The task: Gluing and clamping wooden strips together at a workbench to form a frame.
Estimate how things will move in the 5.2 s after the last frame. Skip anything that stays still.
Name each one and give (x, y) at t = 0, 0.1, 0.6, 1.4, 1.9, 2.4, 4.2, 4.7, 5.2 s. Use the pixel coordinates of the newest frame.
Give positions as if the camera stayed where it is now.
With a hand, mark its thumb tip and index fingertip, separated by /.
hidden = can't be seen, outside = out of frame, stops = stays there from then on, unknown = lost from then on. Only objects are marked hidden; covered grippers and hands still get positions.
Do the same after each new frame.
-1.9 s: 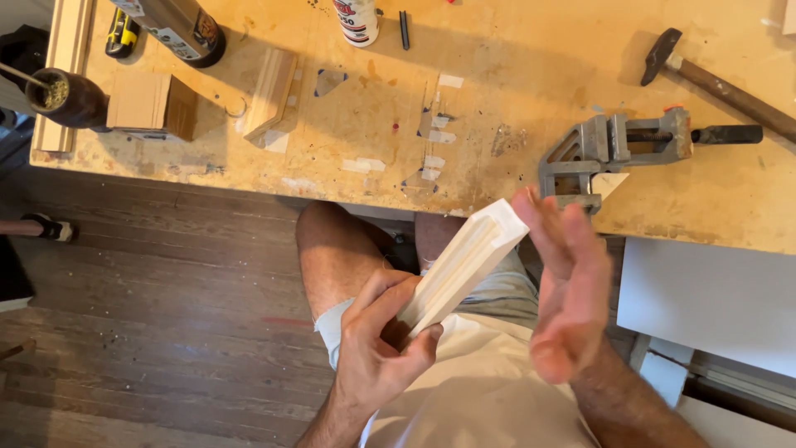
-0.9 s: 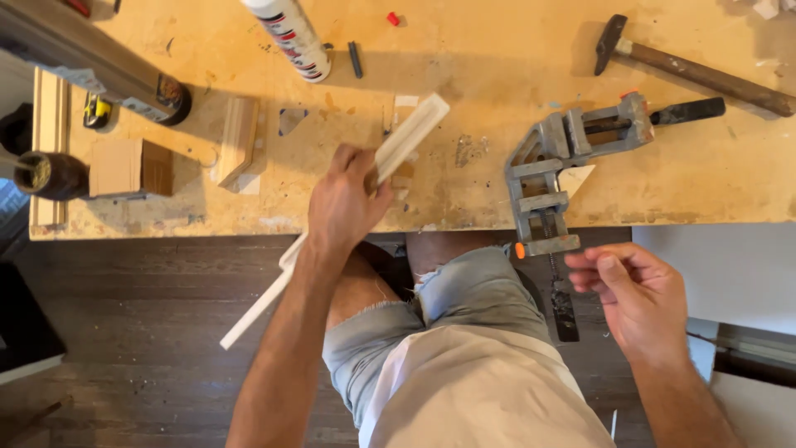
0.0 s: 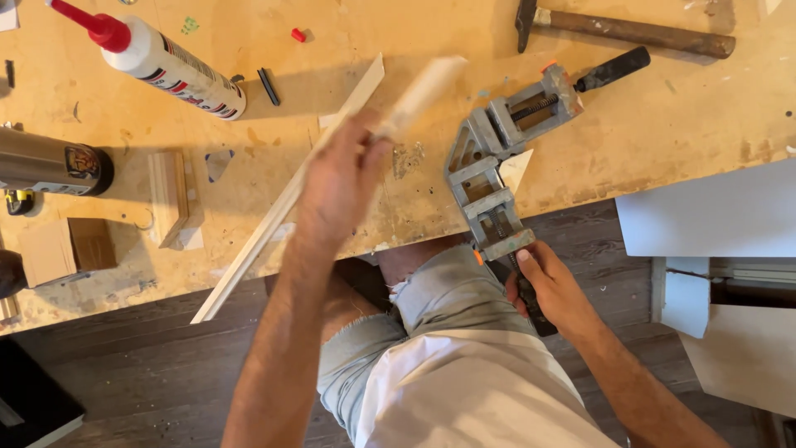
long mitered wooden strip: (290, 193) (290, 193) (290, 193) (290, 193) (290, 193) (290, 193) (357, 226) (343, 198) (345, 190)
short mitered wooden strip: (379, 139) (420, 186) (412, 199) stops
long mitered wooden strip: hidden hidden hidden outside outside outside (356, 256) (347, 222) (350, 211)
left hand: (391, 148)/(384, 115) (440, 195)/(436, 161) (441, 204)/(450, 185) (406, 271)/(390, 247) (407, 282)/(388, 247) (333, 272)/(319, 252) (396, 351)/(378, 316) (363, 352)/(367, 304) (375, 340)/(368, 304)
right hand: (524, 251)/(511, 262) (521, 253)/(509, 261) (517, 257)/(504, 265) outside (743, 5)/outside (733, 129)/(725, 102) unknown

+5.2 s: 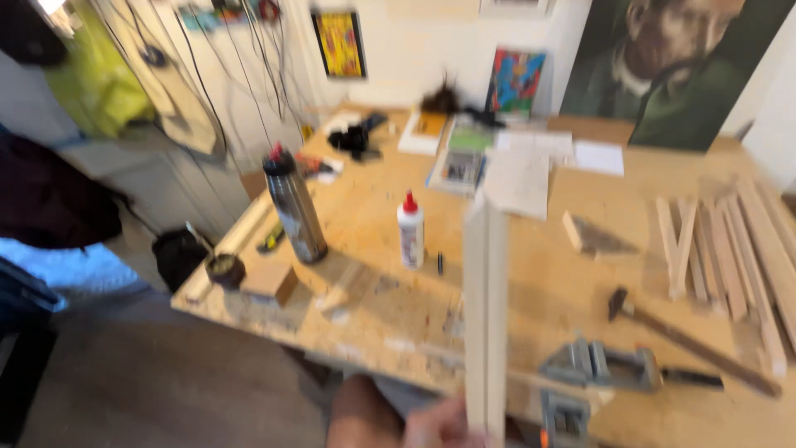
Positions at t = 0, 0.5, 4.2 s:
long mitered wooden strip: (476, 330) (425, 316) (409, 324)
long mitered wooden strip: (496, 330) (444, 316) (425, 319)
left hand: (480, 421)/(480, 397) (430, 302)/(425, 282) (466, 414)/(468, 394)
right hand: outside/(468, 419) outside/(491, 431) outside

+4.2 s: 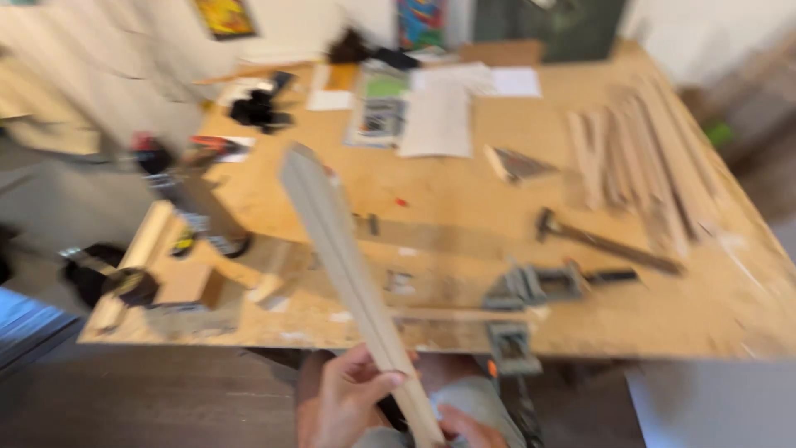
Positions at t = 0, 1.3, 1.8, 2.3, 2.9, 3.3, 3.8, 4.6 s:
long mitered wooden strip: (351, 299) (573, 244) (631, 247) (627, 247) (529, 223) (513, 226) (526, 231) (526, 232)
short mitered wooden strip: (450, 315) (450, 315) (450, 315) (450, 315) (441, 317) (444, 317) (440, 316) (435, 320)
long mitered wooden strip: (368, 289) (621, 228) stops
paint-stained triangular jig: (517, 164) hidden hidden hidden (463, 224) stops
left hand: (405, 378)/(406, 357) (520, 204)/(539, 176) (506, 196)/(522, 177) unknown
right hand: (451, 435)/(436, 416) (585, 298)/(572, 283) (628, 298)/(601, 304) (629, 289)/(605, 272) (526, 239)/(534, 259) (510, 236)/(518, 258) (519, 236)/(531, 248) (541, 313)/(539, 268)

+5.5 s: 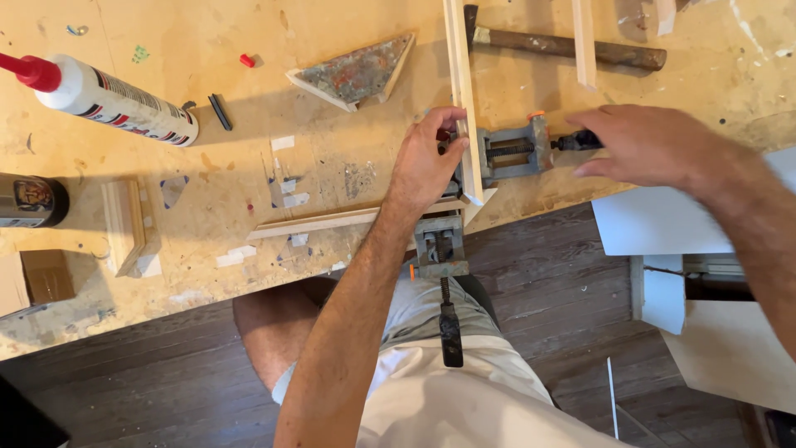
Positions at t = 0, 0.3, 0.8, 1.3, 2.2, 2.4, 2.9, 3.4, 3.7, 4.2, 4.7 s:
right hand: (575, 173)/(570, 114) (599, 161)/(605, 130) (603, 165)/(594, 136) (594, 162)/(598, 129) (591, 161)/(591, 133) (590, 158)/(587, 134) (589, 161)/(590, 128) (595, 155)/(600, 131) (584, 157)/(589, 125) (495, 185)/(489, 127) (513, 180)/(505, 121)

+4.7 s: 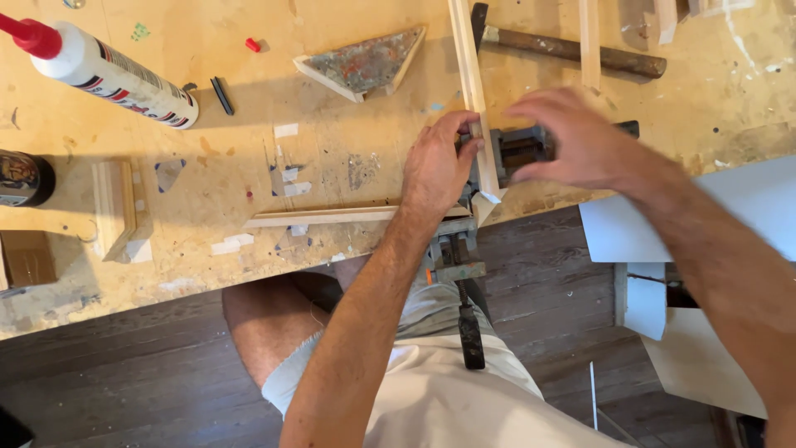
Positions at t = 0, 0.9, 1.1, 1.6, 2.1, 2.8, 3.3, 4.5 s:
long mitered wooden strip: (470, 68) (464, 69) (464, 71) (466, 72) (467, 71) (458, 66) (459, 71) (457, 79)
left hand: (481, 141)/(475, 117) (476, 141)/(472, 118) (476, 141)/(472, 119) (477, 141)/(473, 119) (478, 141)/(474, 120) (474, 147)/(471, 120) (478, 154)/(469, 120) (480, 159)/(469, 114)
right hand: (519, 178)/(513, 119) (607, 132)/(591, 119) (603, 142)/(595, 119) (599, 146)/(600, 120) (606, 144)/(600, 123) (597, 148)/(599, 123) (605, 148)/(592, 121) (606, 139)/(606, 114)

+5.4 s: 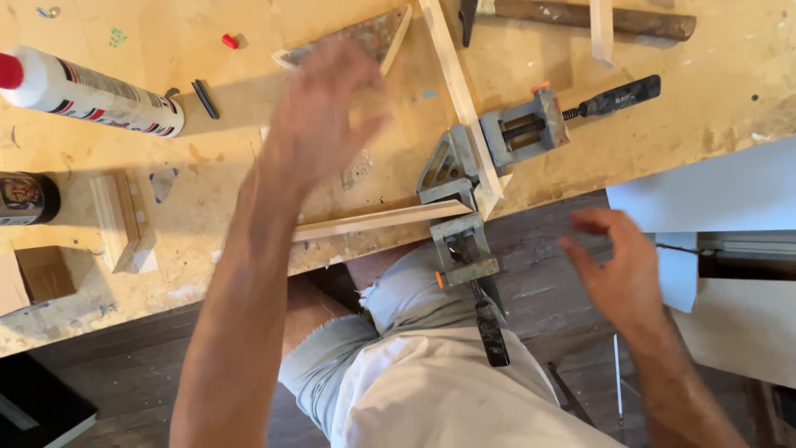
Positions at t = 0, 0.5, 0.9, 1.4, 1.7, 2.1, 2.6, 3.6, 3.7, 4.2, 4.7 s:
short mitered wooden strip: (363, 221) (377, 230) stops
paint-stained triangular jig: (348, 44) (348, 44) (348, 44) (348, 44) (348, 44) (357, 79) (437, 162) (447, 148) (450, 149) (452, 143) (453, 142)
left hand: (381, 123)/(376, 91) (394, 230)/(406, 215) (397, 228)/(408, 217) (393, 225)/(408, 215) (375, 112)/(377, 88) (375, 60)/(375, 68) (454, 148)/(449, 132) (473, 192)/(438, 148) (475, 193)/(437, 151) (473, 188)/(437, 163) (475, 187)/(436, 163)
right hand: (562, 243)/(576, 218) (486, 325)/(485, 300) (477, 331)/(480, 302) (471, 332)/(474, 307) (470, 331)/(473, 303) (472, 325)/(472, 302) (466, 327)/(468, 305) (498, 312)/(483, 313) (504, 301)/(471, 314) (507, 305)/(480, 309) (507, 297)/(475, 319)

